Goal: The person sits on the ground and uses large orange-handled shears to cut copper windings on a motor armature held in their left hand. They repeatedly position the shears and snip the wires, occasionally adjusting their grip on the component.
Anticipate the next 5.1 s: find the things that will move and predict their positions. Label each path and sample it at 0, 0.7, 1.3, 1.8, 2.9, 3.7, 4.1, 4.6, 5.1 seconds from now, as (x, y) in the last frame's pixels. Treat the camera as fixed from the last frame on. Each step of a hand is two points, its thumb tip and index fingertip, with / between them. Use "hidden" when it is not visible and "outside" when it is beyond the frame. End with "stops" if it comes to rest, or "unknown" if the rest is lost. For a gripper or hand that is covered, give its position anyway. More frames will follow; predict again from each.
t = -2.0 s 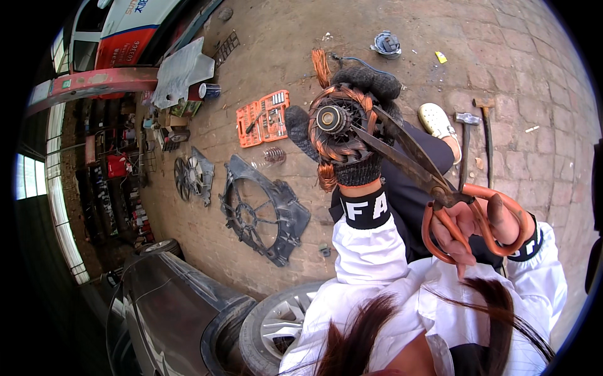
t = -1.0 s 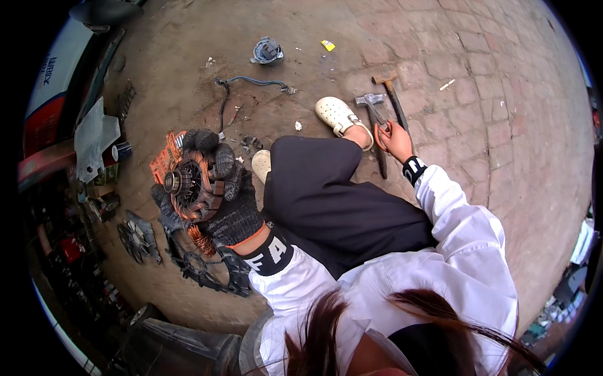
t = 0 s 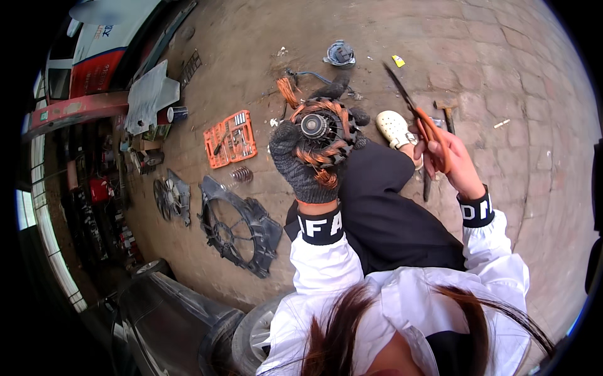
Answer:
motor armature with copper windings: (322, 132) (306, 150) (313, 142) (300, 146) (293, 149) (292, 148) (292, 137) stops
large orange-handled shears: (417, 113) (369, 156) (429, 99) (369, 106) (368, 110) (360, 106) hidden hidden hidden
left hand: (286, 129)/(305, 107) (277, 146)/(308, 120) (271, 129)/(308, 108) (258, 138)/(281, 116) (253, 145)/(270, 125) (260, 139)/(279, 129) (271, 138)/(288, 126) (277, 139)/(295, 130) (276, 137)/(293, 132)
right hand: (431, 144)/(416, 131) (352, 171)/(358, 132) (470, 65)/(413, 86) (402, 92)/(340, 107) (393, 98)/(334, 113) (377, 90)/(329, 110) (316, 41)/(296, 92) (286, 26)/(278, 78) (286, 41)/(277, 78)

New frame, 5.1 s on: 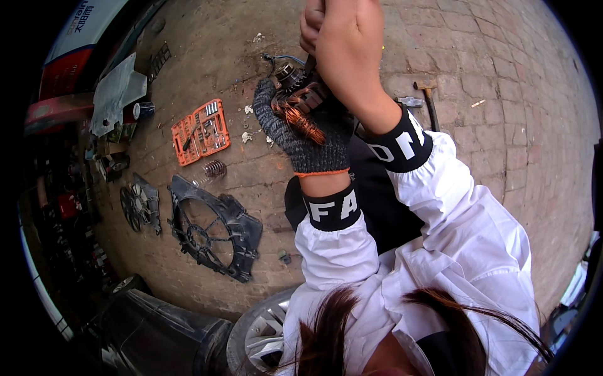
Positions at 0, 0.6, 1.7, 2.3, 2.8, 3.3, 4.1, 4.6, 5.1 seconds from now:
motor armature with copper windings: (300, 91) (298, 90) (300, 91) (301, 96) (306, 99) (306, 102) (306, 100) stops
large orange-handled shears: hidden (373, 1) outside (370, 1) (374, 6) (375, 8) (472, 72) (428, 102) (416, 106)
left hand: (280, 94)/(304, 86) (271, 89)/(294, 83) (267, 90)/(288, 78) (266, 96)/(290, 86) (274, 93)/(294, 87) (275, 90)/(296, 84) (342, 87)/(334, 69) (315, 95)/(326, 76) (309, 91)/(318, 76)
right hand: outside/(324, 2) outside/(336, 5) outside/(336, 4) outside/(339, 7) outside/(343, 19) outside/(345, 15) (450, 42)/(424, 43) (354, 70)/(397, 69) (361, 71)/(395, 82)

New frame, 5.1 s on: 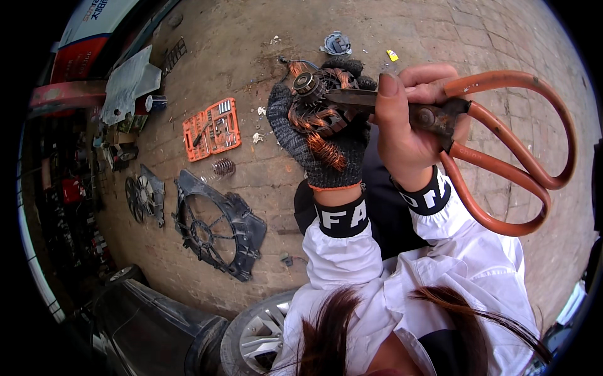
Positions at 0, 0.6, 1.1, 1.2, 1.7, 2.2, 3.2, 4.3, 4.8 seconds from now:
large orange-handled shears: (430, 118) (428, 122) (407, 130) (411, 130) (411, 131) (410, 131) (413, 145) (446, 124) (479, 145)
left hand: (328, 97)/(337, 82) (291, 93)/(321, 77) unknown
right hand: (381, 82)/(411, 94) (377, 84)/(410, 96) (364, 91)/(393, 106) (364, 93)/(392, 108) (381, 91)/(391, 107) (382, 88)/(388, 102) (384, 105)/(401, 116) (415, 77)/(420, 97) (454, 95)/(465, 111)

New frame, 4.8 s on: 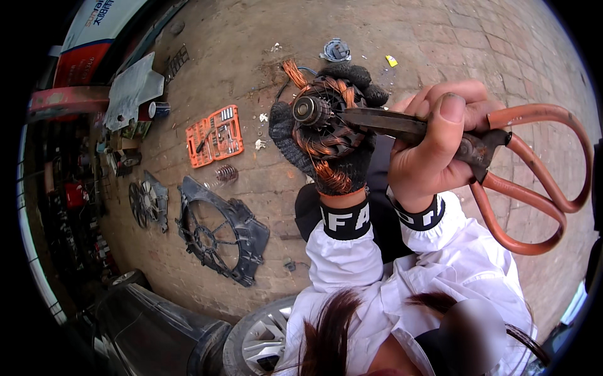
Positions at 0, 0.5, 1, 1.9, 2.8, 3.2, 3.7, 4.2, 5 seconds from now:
large orange-handled shears: (471, 149) (472, 152) (469, 151) (450, 113) (426, 95) (444, 114) (424, 122) (445, 89) (442, 112)
right hand: (444, 100)/(456, 116) (439, 105)/(458, 120) (432, 103)/(447, 116) (420, 67)/(421, 80) (397, 59)/(399, 71) (416, 74)/(417, 90) (393, 80)/(402, 89) (416, 58)/(414, 72) (415, 70)/(414, 83)

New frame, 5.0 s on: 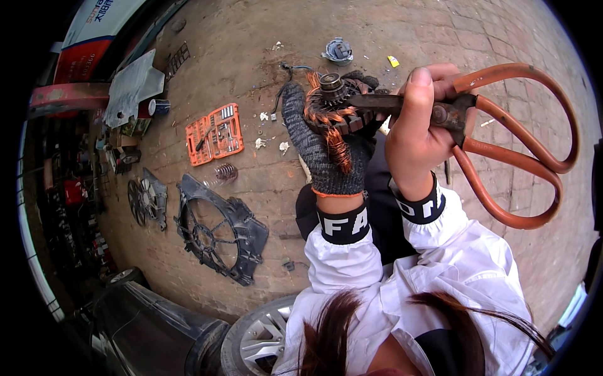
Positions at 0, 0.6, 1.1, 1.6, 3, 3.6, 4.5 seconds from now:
motor armature with copper windings: (336, 104) (347, 106) (348, 107) (343, 105) (322, 105) (318, 106) (329, 104)
large orange-handled shears: (445, 115) (442, 76) (440, 66) (425, 47) (412, 81) (402, 56) (407, 56)
left hand: (295, 98)/(336, 83) (299, 96)/(333, 79) (300, 94)/(331, 80) (292, 94)/(320, 80) (280, 98)/(312, 81) (266, 111)/(296, 88) (275, 94)/(319, 80)
right hand: (419, 73)/(418, 86) (406, 46)/(410, 54) (404, 42)/(407, 51) (391, 38)/(391, 51) (381, 52)/(388, 59) (369, 45)/(372, 51) (376, 44)/(375, 59)

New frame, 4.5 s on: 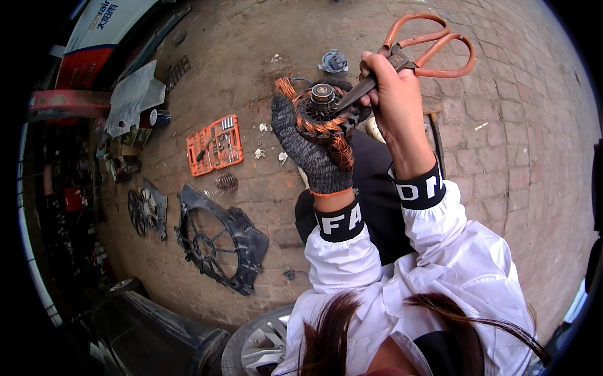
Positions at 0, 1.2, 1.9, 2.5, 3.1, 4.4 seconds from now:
motor armature with copper windings: (325, 111) (327, 114) (327, 120) (331, 124) (338, 112) (339, 121)
large orange-handled shears: (393, 64) (434, 103) (434, 132) stops
left hand: (275, 102)/(315, 89) (289, 113)/(316, 90) (300, 120)/(328, 96) (304, 119)/(331, 101) (288, 117)/(327, 95) (312, 143)/(322, 120)
right hand: (366, 54)/(365, 68) (426, 99)/(427, 110) (532, 244)/(466, 243) (533, 311)/(463, 339) (493, 247)/(443, 226) (436, 202)/(420, 168)

